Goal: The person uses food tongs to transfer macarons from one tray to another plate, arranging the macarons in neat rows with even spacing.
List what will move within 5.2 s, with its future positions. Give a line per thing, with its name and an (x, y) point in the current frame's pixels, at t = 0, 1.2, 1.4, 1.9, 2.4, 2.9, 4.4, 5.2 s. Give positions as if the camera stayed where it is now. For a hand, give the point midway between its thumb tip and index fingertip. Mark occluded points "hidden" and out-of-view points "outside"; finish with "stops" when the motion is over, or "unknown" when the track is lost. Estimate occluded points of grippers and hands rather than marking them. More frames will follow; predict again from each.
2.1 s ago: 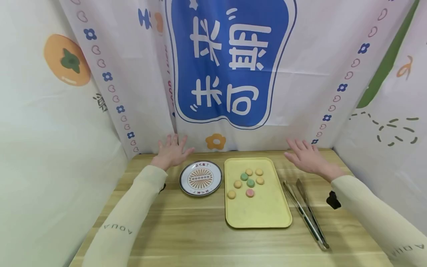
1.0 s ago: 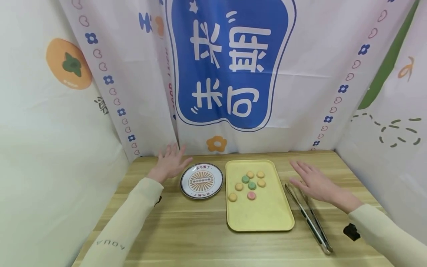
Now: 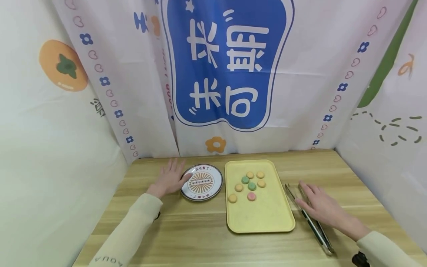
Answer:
metal food tongs: (311, 220) (310, 217) (310, 217) (312, 216) (312, 209) (312, 201) (290, 186) (282, 186)
left hand: (182, 167) (181, 178) (180, 179) unknown
right hand: (291, 191) (300, 213) (301, 214) (303, 214) (306, 212) (307, 203) (284, 188) (278, 187)

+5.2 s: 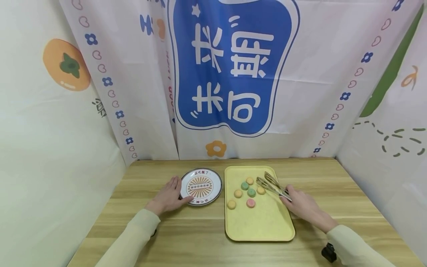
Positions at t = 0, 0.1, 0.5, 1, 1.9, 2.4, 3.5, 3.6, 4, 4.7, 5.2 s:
metal food tongs: (283, 194) (283, 193) (281, 193) (280, 193) (274, 188) (260, 186) (233, 183) (230, 182) (223, 181) (216, 183) (216, 183)
yellow macaron: (260, 181) (260, 181) (260, 181) (261, 180) (254, 175) (240, 173) (215, 171) (212, 171) (205, 172) (197, 175) (198, 176)
right hand: (278, 195) (277, 195) (275, 195) (273, 194) (267, 191) (253, 190) (227, 185) (224, 184) (218, 184) (210, 186) (209, 186)

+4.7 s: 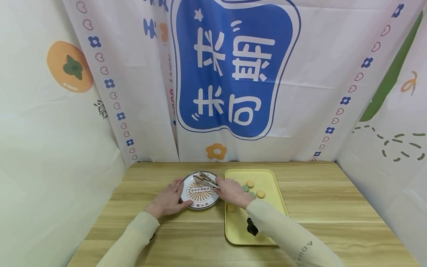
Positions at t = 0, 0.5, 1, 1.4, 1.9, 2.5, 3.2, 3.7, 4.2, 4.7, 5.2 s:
metal food tongs: (216, 185) (216, 185) (217, 185) (218, 186) (222, 186) (228, 188) (240, 191) (251, 193) (259, 195) (270, 196) (277, 200)
right hand: (210, 188) (209, 188) (212, 187) (212, 184) (218, 190) (225, 193) (235, 197) (245, 198) (254, 200) (264, 202) (271, 204)

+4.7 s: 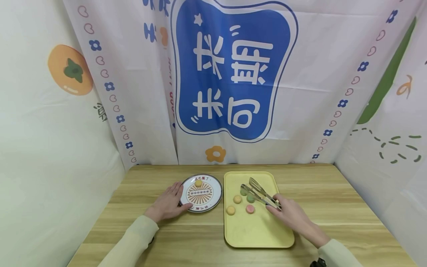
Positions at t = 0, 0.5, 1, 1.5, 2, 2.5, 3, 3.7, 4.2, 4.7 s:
metal food tongs: (269, 199) (276, 203) (278, 204) (280, 206) (281, 207) (280, 206) (276, 203) (261, 196) (248, 193) (240, 190)
yellow macaron: (260, 196) (260, 196) (260, 196) (260, 196) (260, 195) (260, 193) (256, 189) (241, 184) (227, 181) (220, 179)
right hand: (263, 204) (270, 206) (273, 207) (274, 210) (274, 210) (273, 209) (269, 206) (255, 203) (242, 199) (234, 198)

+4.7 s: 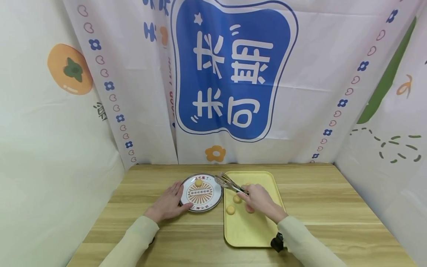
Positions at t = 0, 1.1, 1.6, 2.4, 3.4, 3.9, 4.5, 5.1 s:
metal food tongs: (240, 190) (225, 188) (222, 188) (225, 187) (238, 189) (246, 192) (255, 201) (264, 207)
yellow macaron: (220, 179) (207, 180) (205, 182) stops
right hand: (234, 197) (221, 194) (216, 195) (221, 192) (233, 194) (241, 198) (250, 206) (259, 213)

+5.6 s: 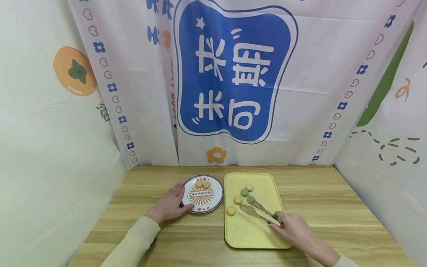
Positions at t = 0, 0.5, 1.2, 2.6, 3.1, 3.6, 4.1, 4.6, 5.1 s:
metal food tongs: (271, 218) (273, 221) (273, 221) (251, 207) (236, 202) (227, 197) (221, 196) stops
pink macaron: (250, 211) (250, 211) (251, 209) (229, 195) (216, 190) (207, 189) (201, 190) stops
right hand: (266, 223) (268, 226) (268, 225) (246, 212) (232, 207) (224, 203) (218, 202) stops

